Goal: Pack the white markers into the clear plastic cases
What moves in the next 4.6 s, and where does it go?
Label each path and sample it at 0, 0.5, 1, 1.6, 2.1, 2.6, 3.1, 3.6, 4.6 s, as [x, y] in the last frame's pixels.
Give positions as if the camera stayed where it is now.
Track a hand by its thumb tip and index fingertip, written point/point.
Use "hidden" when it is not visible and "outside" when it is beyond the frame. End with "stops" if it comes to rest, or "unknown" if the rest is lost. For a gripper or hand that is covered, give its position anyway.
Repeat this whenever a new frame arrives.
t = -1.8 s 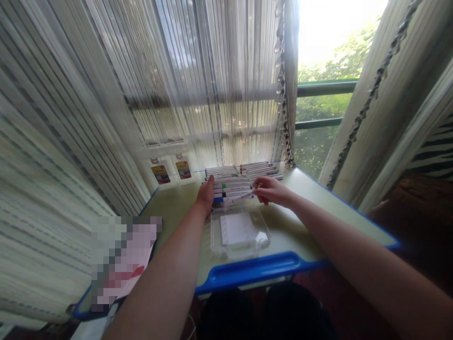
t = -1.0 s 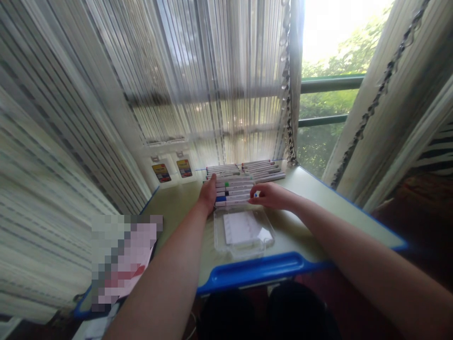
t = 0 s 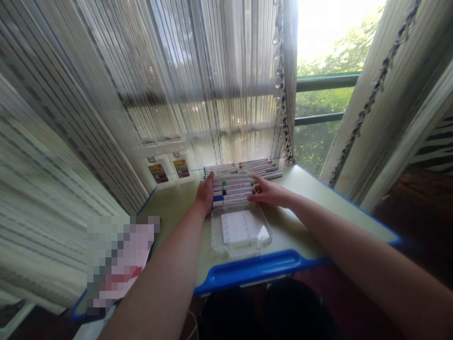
clear plastic hinged case: [237, 213] [241, 203] [241, 203] [241, 203] [239, 198] [247, 198] stops
left hand: [213, 171]/[221, 179] [229, 183]/[226, 180] [232, 200]/[228, 178] [231, 201]/[229, 179] [225, 191]/[226, 178] [225, 190]/[230, 185] [230, 188]/[230, 183] [228, 183]/[228, 179] [231, 193]/[231, 181]
right hand: [247, 201]/[246, 179] [251, 192]/[252, 183] [252, 193]/[253, 182] [252, 192]/[253, 182] [252, 186]/[251, 178] [262, 190]/[259, 180] [262, 187]/[257, 178] [255, 187]/[254, 178] [255, 184]/[255, 176]

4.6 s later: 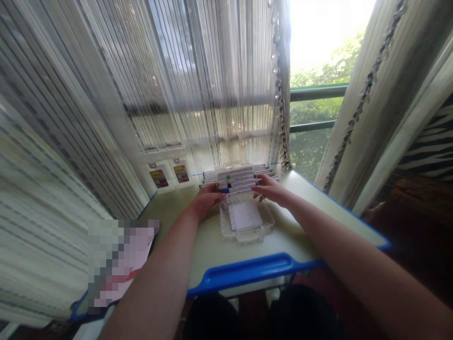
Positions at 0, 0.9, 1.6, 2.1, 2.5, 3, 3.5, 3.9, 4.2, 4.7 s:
clear plastic hinged case: [242, 201] [242, 202] [242, 201] [241, 199] [253, 198] [252, 194] [253, 191] [256, 178] [250, 195] [243, 214]
white marker with red band: hidden hidden hidden hidden [226, 193] [229, 196] [225, 210] [218, 212] hidden hidden
left hand: [228, 197]/[228, 185] [227, 192]/[227, 184] [227, 191]/[228, 183] [227, 188]/[227, 183] [219, 192]/[222, 181] [226, 198]/[230, 191] [228, 198]/[228, 200] [223, 202]/[219, 192] [218, 205]/[209, 197] [213, 204]/[206, 205]
right hand: [252, 188]/[252, 180] [254, 187]/[251, 180] [253, 186]/[251, 180] [255, 180]/[252, 182] [261, 179]/[256, 181] [264, 179]/[258, 179] [268, 173]/[263, 175] [275, 167]/[270, 168] [261, 177]/[258, 179] [254, 192]/[253, 196]

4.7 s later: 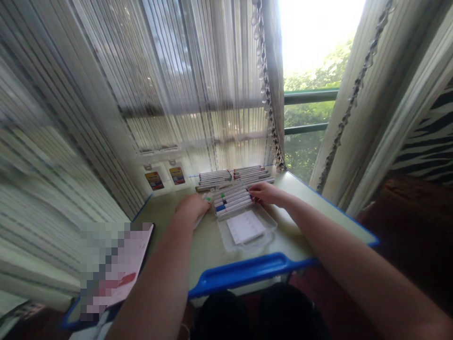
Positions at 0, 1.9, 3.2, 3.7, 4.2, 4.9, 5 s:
white marker with pale band: hidden hidden [238, 186] [236, 202] [238, 206] stops
left hand: [210, 206]/[203, 207] [213, 197]/[216, 193] [227, 194]/[229, 193] [225, 200]/[226, 202] [225, 208]/[226, 207] stops

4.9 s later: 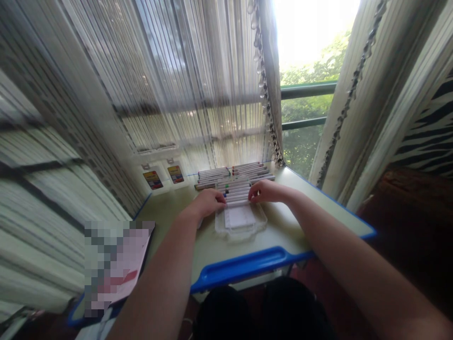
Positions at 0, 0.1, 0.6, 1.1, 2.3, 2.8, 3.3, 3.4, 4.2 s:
white marker with green band: hidden hidden hidden [201, 207] hidden [206, 209] [228, 191] [228, 191] [224, 183]
left hand: [224, 206]/[225, 205] [224, 207]/[224, 206] [223, 205]/[224, 200] [207, 180]/[204, 180] [212, 204]/[207, 201] [209, 194]/[206, 196] [227, 189]/[228, 195] [228, 189]/[230, 195] [231, 186]/[228, 184]
right hand: [253, 201]/[249, 201] [253, 202]/[249, 201] [251, 196]/[250, 199] [246, 194]/[241, 188] [243, 197]/[241, 198] [243, 196]/[241, 197] [241, 192]/[237, 185] [241, 192]/[237, 188] [237, 192]/[240, 188]

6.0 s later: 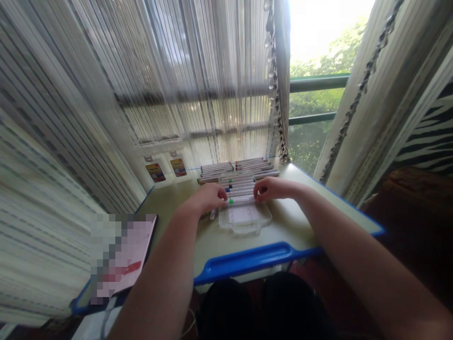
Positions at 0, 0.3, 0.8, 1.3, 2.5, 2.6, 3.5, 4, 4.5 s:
left hand: [226, 204]/[227, 203] [226, 204]/[227, 204] [226, 204]/[228, 205] [221, 204]/[223, 203] [222, 204]/[224, 204] [222, 205]/[224, 204] [220, 206]/[223, 206] [221, 202]/[222, 203] [219, 198]/[216, 197]
right hand: [258, 202]/[256, 200] [257, 201]/[255, 200] [257, 203]/[255, 200] [259, 204]/[254, 200] [263, 199]/[262, 197] [263, 200]/[262, 197] [260, 201]/[261, 199] [255, 193]/[260, 198] [248, 192]/[248, 193]

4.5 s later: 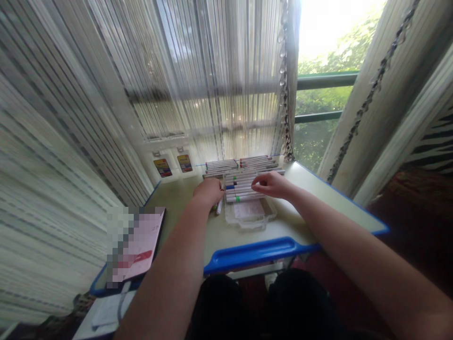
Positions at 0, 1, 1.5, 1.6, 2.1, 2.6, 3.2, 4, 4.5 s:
white marker with red band: [219, 206] [215, 205] [219, 175] [230, 182] [236, 179] [236, 176] [241, 180] [247, 196] [248, 199]
left hand: [224, 193]/[220, 192] [223, 189]/[217, 188] [225, 175]/[223, 181] [224, 172]/[224, 176] [228, 172]/[228, 174] [227, 171]/[229, 173] [233, 185]/[236, 179] [236, 201]/[238, 196] [232, 207]/[236, 205]
right hand: [253, 187]/[253, 189] [254, 186]/[256, 189] [250, 190]/[251, 190] [247, 193]/[248, 191] [248, 184]/[247, 183] [252, 178]/[250, 177] [254, 180]/[253, 178] [262, 197]/[259, 194] [264, 202]/[262, 199]

